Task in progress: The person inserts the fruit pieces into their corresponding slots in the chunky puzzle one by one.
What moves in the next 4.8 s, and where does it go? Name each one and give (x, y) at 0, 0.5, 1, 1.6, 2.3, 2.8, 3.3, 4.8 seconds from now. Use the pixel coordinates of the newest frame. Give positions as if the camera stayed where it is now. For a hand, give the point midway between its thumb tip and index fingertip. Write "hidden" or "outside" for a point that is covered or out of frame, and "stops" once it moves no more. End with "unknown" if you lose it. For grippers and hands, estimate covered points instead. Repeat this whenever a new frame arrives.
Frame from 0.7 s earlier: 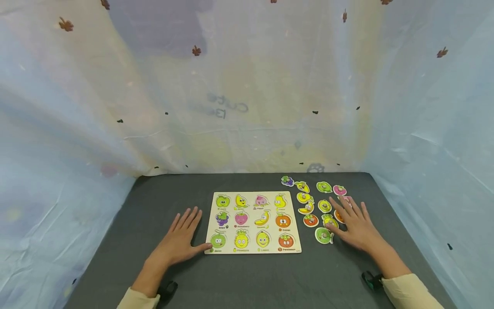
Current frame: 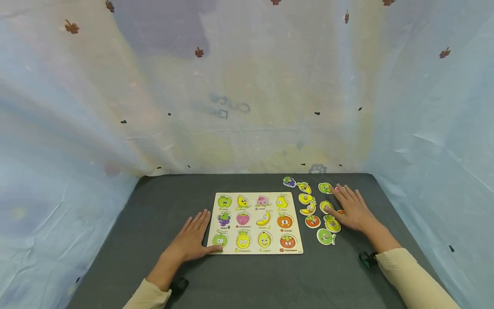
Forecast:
green apple puzzle piece: (326, 188) (326, 188) (326, 188) (325, 188) (325, 188) (324, 187) (315, 185) (270, 190)
right hand: (327, 200) (323, 192) (323, 187) (324, 189) (325, 189) (324, 189) (314, 187) (268, 190)

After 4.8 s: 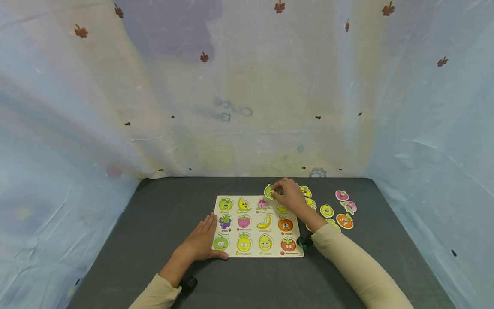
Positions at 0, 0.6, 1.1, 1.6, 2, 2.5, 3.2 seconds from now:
green apple puzzle piece: (271, 192) (253, 196) (242, 198) (233, 200) (228, 201) stops
right hand: (269, 193) (251, 197) (239, 199) (230, 200) (226, 201) (223, 202) (222, 204)

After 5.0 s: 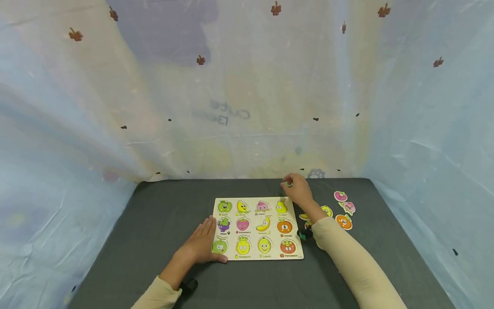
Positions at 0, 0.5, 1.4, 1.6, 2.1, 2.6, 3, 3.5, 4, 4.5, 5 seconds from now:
yellow mango puzzle piece: hidden (302, 192) (303, 192) (303, 193) (303, 192) (303, 191) (301, 191) (296, 192) (287, 194) (279, 195) (270, 197)
right hand: (279, 184) (296, 185) (302, 192) (302, 193) (302, 194) (303, 192) (301, 191) (295, 192) (286, 193) (277, 194) (266, 198)

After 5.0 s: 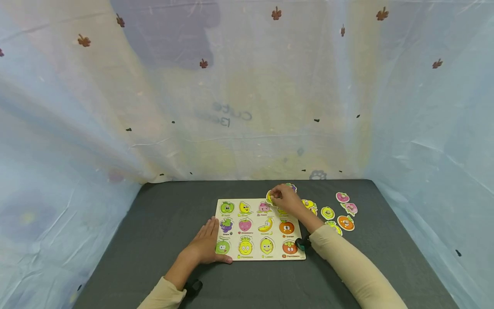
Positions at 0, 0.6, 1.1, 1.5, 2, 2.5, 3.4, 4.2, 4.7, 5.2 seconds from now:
yellow mango puzzle piece: (272, 198) (262, 201) (254, 202) (247, 205) stops
right hand: (268, 198) (257, 202) (248, 204) (242, 205) (239, 207) (239, 208) (244, 210) (261, 205) (274, 205) (290, 203)

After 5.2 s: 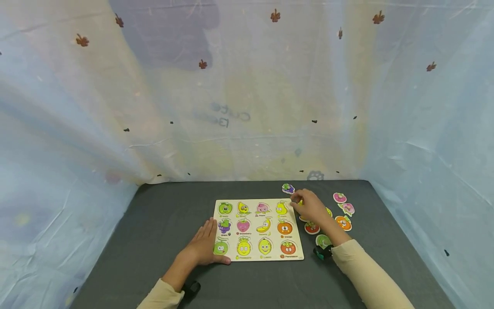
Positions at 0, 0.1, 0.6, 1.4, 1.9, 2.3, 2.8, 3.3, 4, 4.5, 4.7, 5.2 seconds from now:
pink peach puzzle piece: (347, 209) (347, 209) (347, 209) (347, 209) (347, 209) (347, 209) (346, 208) (343, 205) (329, 202) (318, 200) (313, 200) (300, 201)
right hand: (288, 204) (291, 204) (306, 205) (334, 205) (347, 206) (347, 209) (347, 210) (345, 207) (329, 202) (315, 202) (311, 202) (299, 202)

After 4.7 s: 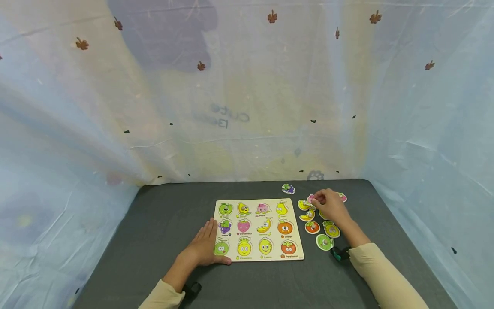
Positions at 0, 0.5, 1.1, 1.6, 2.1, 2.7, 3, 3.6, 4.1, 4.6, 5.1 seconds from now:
pink peach puzzle piece: (313, 200) (300, 201) (286, 201) (275, 203) (267, 205) (263, 207) stops
right hand: (311, 202) (299, 201) (283, 203) (271, 205) (264, 207) (259, 208) (258, 209) (259, 209) (260, 210) (268, 210) (278, 207)

